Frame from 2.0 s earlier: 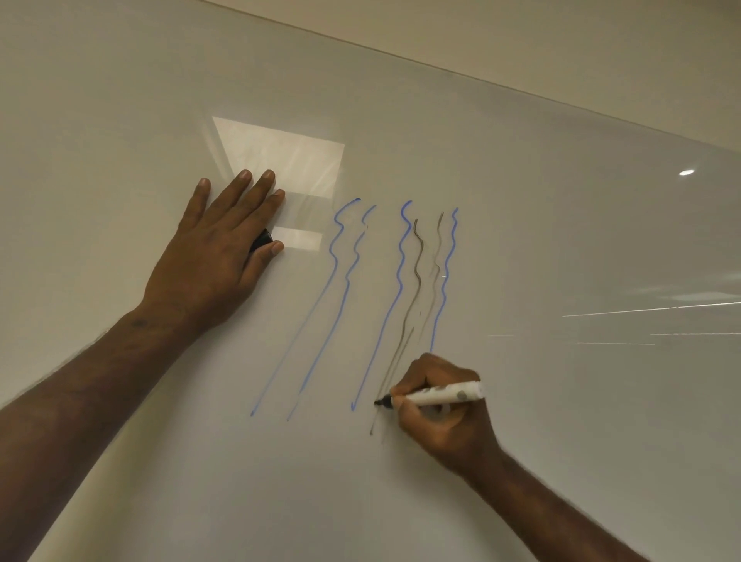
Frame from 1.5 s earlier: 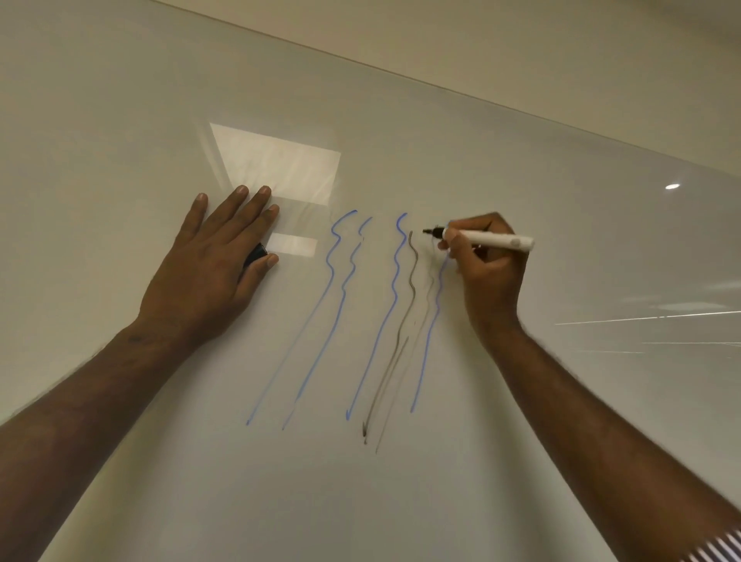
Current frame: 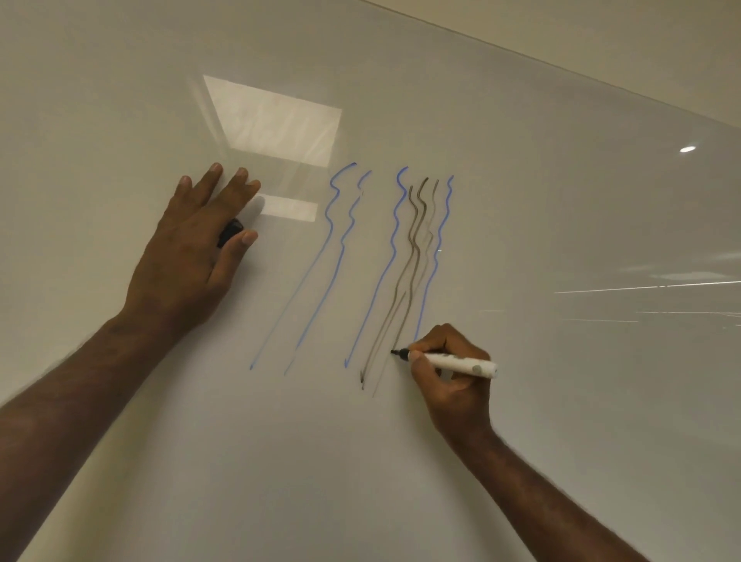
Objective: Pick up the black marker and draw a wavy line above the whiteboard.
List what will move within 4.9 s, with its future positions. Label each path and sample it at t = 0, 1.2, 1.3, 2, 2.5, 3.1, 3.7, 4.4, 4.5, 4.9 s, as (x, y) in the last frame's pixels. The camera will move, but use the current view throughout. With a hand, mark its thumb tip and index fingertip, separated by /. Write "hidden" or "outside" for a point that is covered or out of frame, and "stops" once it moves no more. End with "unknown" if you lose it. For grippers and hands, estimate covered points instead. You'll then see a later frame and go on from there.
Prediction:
black marker with white barrel: (447, 362) (348, 461) (343, 461) (318, 437) (314, 418) (322, 503) outside outside outside outside
black marker cap: (230, 232) (219, 431) (228, 430) (234, 424) (239, 411) (254, 522) outside outside outside outside
left hand: (248, 226)/(251, 180) (189, 427)/(209, 348) (195, 421)/(221, 349) (214, 414)/(284, 387) (218, 400)/(300, 380) (266, 538)/(272, 508) outside outside outside outside
right hand: (416, 349)/(416, 359) (323, 478)/(316, 450) (319, 475)/(311, 446) (311, 449)/(297, 428) (301, 423)/(287, 419) (321, 545)/(311, 512) outside outside outside outside

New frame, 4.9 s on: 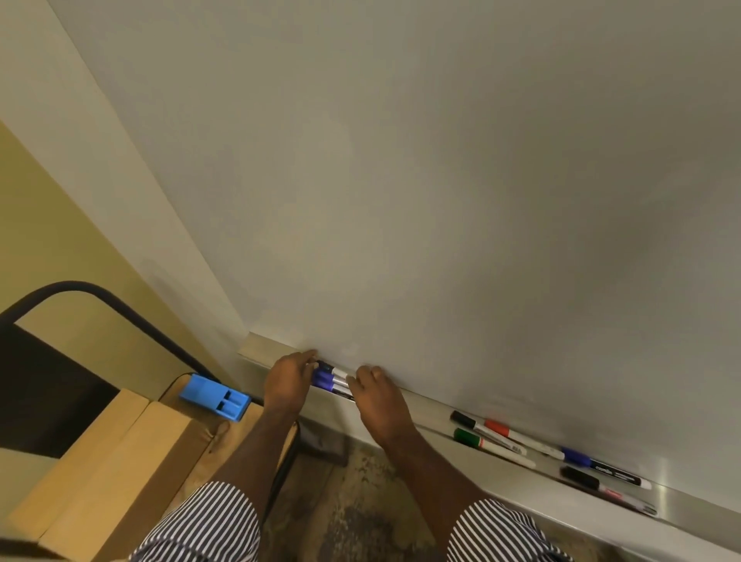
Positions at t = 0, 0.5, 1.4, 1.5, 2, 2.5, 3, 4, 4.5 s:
black marker with white barrel: (340, 372) (341, 374) (356, 376) (345, 375) stops
black marker with blue-lettered white barrel: (487, 432) (487, 432) (487, 432) (487, 432) (487, 433) (486, 434) (502, 433) (521, 440) (566, 426)
black marker cap: (463, 419) (463, 419) (463, 419) (463, 419) (465, 421) (467, 423) (483, 423) (489, 429) (528, 427)
left hand: (310, 362)/(311, 352) (311, 367)/(314, 356) (352, 399)/(361, 381) (370, 403)/(378, 384) (456, 447)/(473, 430) (470, 453)/(472, 423) (479, 437)/(487, 413) (491, 432)/(500, 422) (526, 428)/(534, 413)
right hand: (363, 420)/(358, 397) (366, 417)/(357, 395) (409, 438)/(392, 404) (424, 443)/(408, 409) (503, 479)/(489, 445) (518, 477)/(514, 446) (524, 462)/(521, 432) (559, 469)/(559, 445) (550, 426)/(540, 418)

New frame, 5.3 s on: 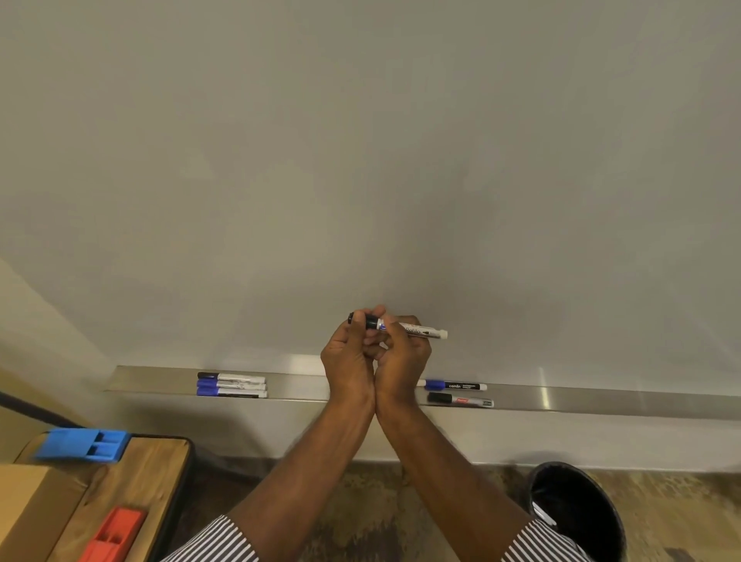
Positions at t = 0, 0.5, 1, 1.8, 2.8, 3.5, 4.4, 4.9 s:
black marker with blue-lettered white barrel: (401, 328) (407, 320) (414, 321) (461, 312) outside hidden hidden outside
black marker cap: (366, 321) (371, 315) (376, 314) (343, 296) outside hidden hidden hidden
left hand: (362, 313)/(377, 313) (367, 309)/(381, 308) (375, 308)/(388, 307) (348, 292)/(364, 298) outside unknown
right hand: (386, 318)/(377, 318) (396, 311)/(388, 314) (402, 310)/(397, 316) (447, 295)/(444, 303) outside unknown

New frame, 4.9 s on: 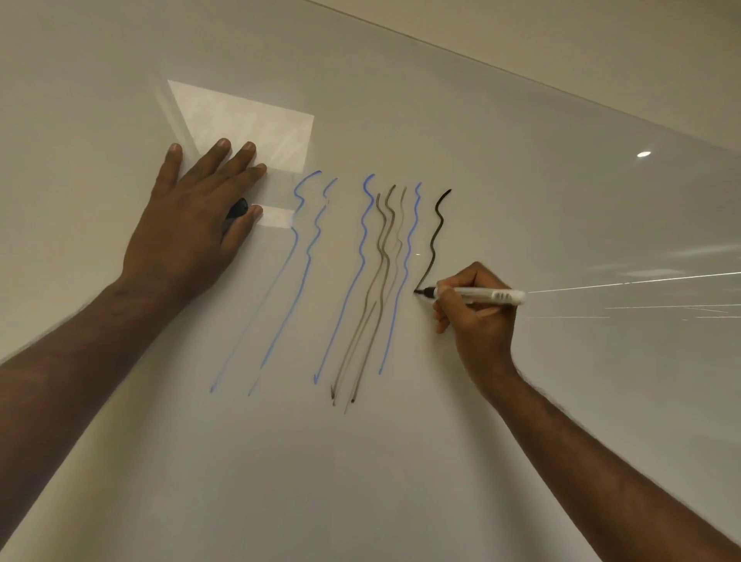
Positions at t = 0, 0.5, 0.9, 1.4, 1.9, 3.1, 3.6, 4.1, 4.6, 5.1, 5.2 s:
black marker with blue-lettered white barrel: (470, 294) (473, 314) (517, 202) (514, 203) (509, 235) (456, 399) (384, 446) (368, 437) (362, 455) outside outside
black marker cap: (237, 209) (237, 210) (235, 211) (234, 212) (234, 215) (225, 335) (277, 408) (299, 410) (300, 435) outside outside
left hand: (253, 204)/(254, 161) (251, 206)/(254, 164) (249, 206)/(253, 167) (247, 209)/(253, 168) (248, 210)/(252, 170) (243, 323)/(252, 290) (247, 379)/(294, 334) (266, 382)/(339, 359) (282, 406)/(361, 411) outside/(251, 550) outside
right hand: (443, 286)/(444, 295) (441, 309)/(443, 316) (493, 198)/(495, 198) (488, 197)/(491, 199) (483, 228)/(484, 230) (428, 394)/(430, 395) (384, 435)/(356, 416) (366, 429)/(345, 418) (356, 423)/(337, 440) outside/(292, 543) outside

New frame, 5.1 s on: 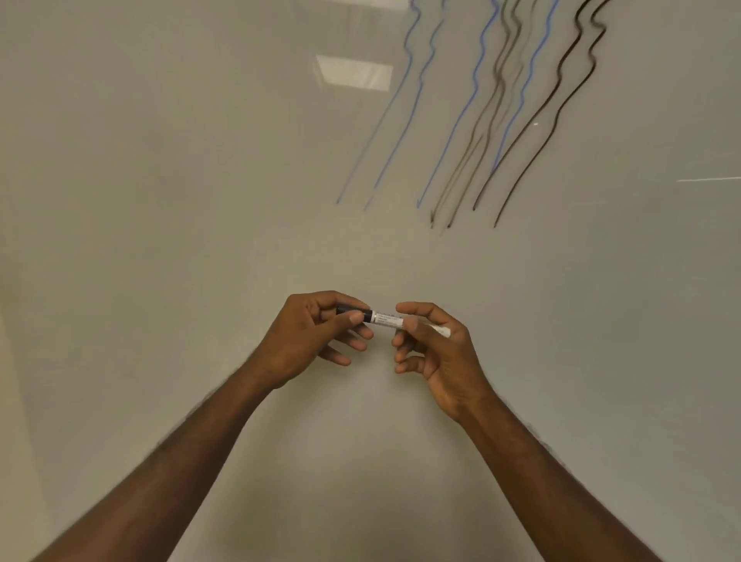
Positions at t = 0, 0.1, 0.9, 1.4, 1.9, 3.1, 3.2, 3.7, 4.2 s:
black marker with blue-lettered white barrel: (394, 322) (379, 342) (296, 507) outside outside outside stops
black marker cap: (354, 313) (343, 333) (265, 499) outside outside outside stops
left hand: (357, 312)/(367, 309) (344, 338)/(354, 326) (269, 510)/(277, 499) outside outside outside outside outside outside
right hand: (399, 320)/(395, 311) (392, 338)/(385, 336) (319, 519)/(299, 505) outside outside outside outside outside outside

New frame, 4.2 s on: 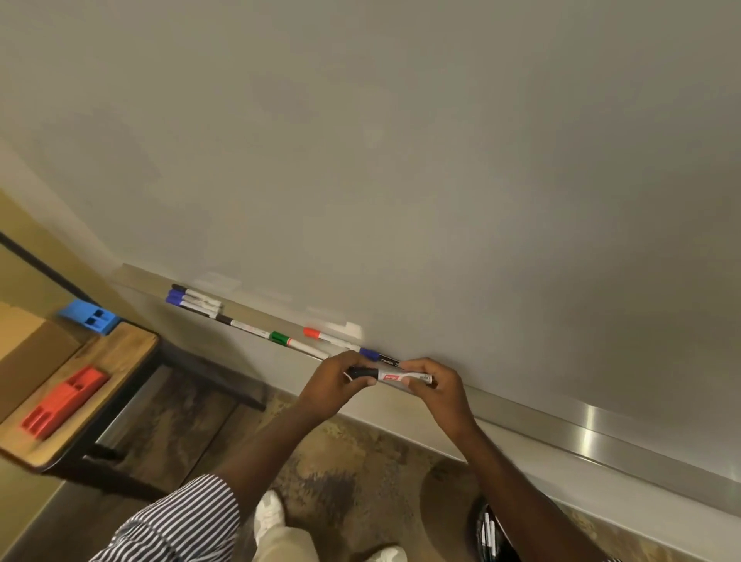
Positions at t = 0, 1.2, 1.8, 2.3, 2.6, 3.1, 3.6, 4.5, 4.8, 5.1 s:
black marker with gray barrel: (391, 375) (336, 291) (353, 259) (373, 43) outside hidden hidden hidden hidden outside
black marker cap: (364, 373) (268, 274) (209, 212) outside outside hidden hidden hidden hidden hidden
left hand: (373, 378)/(375, 368) (264, 268)/(274, 264) (208, 202)/(221, 201) outside outside unknown
right hand: (404, 377)/(401, 365) (290, 271)/(275, 277) (289, 231)/(282, 235) outside outside unknown

